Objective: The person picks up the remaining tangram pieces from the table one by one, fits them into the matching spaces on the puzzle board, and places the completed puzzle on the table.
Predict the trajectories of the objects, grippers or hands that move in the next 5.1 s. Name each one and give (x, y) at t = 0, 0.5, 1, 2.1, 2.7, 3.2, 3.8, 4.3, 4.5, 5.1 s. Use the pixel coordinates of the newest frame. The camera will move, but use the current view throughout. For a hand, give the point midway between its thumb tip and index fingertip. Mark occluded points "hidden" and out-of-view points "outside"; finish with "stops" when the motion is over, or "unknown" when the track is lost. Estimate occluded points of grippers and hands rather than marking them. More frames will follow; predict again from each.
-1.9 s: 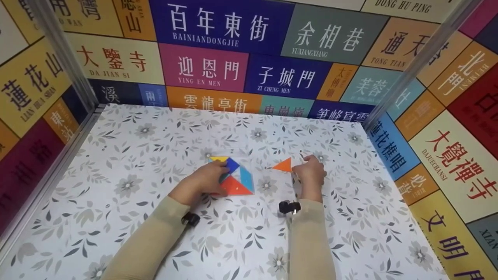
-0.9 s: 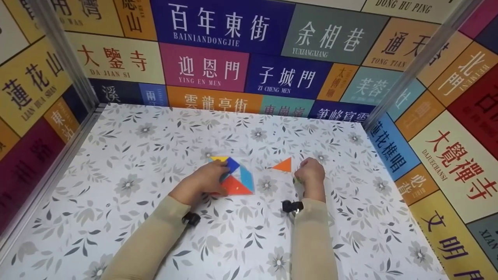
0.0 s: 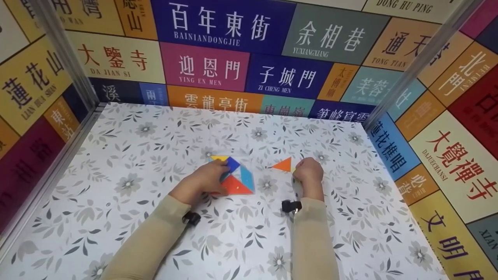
small lime green triangle tangram piece: hidden hidden hidden (305, 173) (301, 168) (291, 164) (283, 163) (277, 163) (275, 162) (272, 163)
right hand: (302, 170) (303, 170) (302, 170) (313, 165) (310, 162) (298, 157) (290, 156) (284, 155) (282, 155) (280, 156)

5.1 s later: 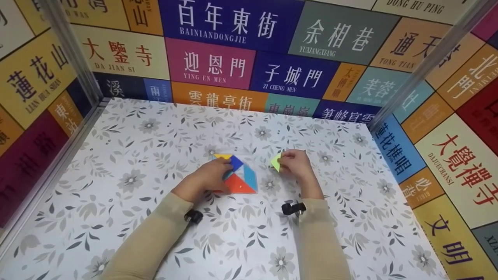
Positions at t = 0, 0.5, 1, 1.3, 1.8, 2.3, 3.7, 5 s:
small lime green triangle tangram piece: (275, 163) (273, 162) (268, 162) (263, 162) (253, 166) (246, 168) (240, 171) (240, 172)
right hand: (284, 155) (280, 154) (276, 155) (271, 155) (260, 158) (253, 161) (247, 164) (249, 166)

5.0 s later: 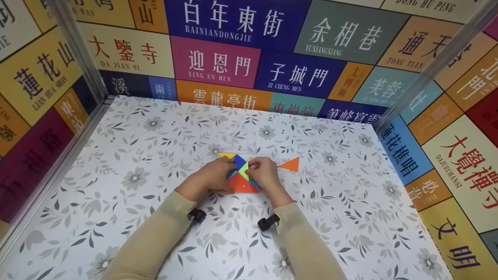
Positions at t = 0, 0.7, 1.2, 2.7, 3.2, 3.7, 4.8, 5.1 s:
right hand: (252, 165) (253, 165) (253, 165) (263, 159) (287, 151) (295, 152) (293, 155) (293, 156)

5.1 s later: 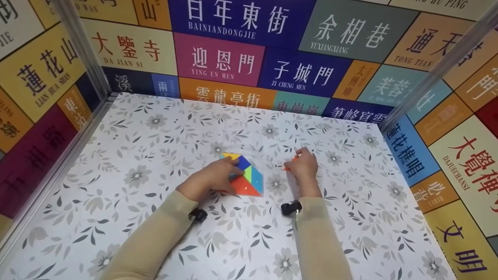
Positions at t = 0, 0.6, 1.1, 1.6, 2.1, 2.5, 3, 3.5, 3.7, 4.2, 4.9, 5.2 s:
orange triangle tangram piece: (290, 165) (291, 164) (292, 164) (291, 159) (284, 157) (279, 157) (272, 158) (267, 160) (264, 160) (261, 161) (256, 161) (255, 161)
right hand: (296, 155) (295, 155) (297, 156) (299, 153) (292, 149) (287, 149) (279, 150) (275, 150) (273, 150) (269, 150) (265, 151) (264, 151)

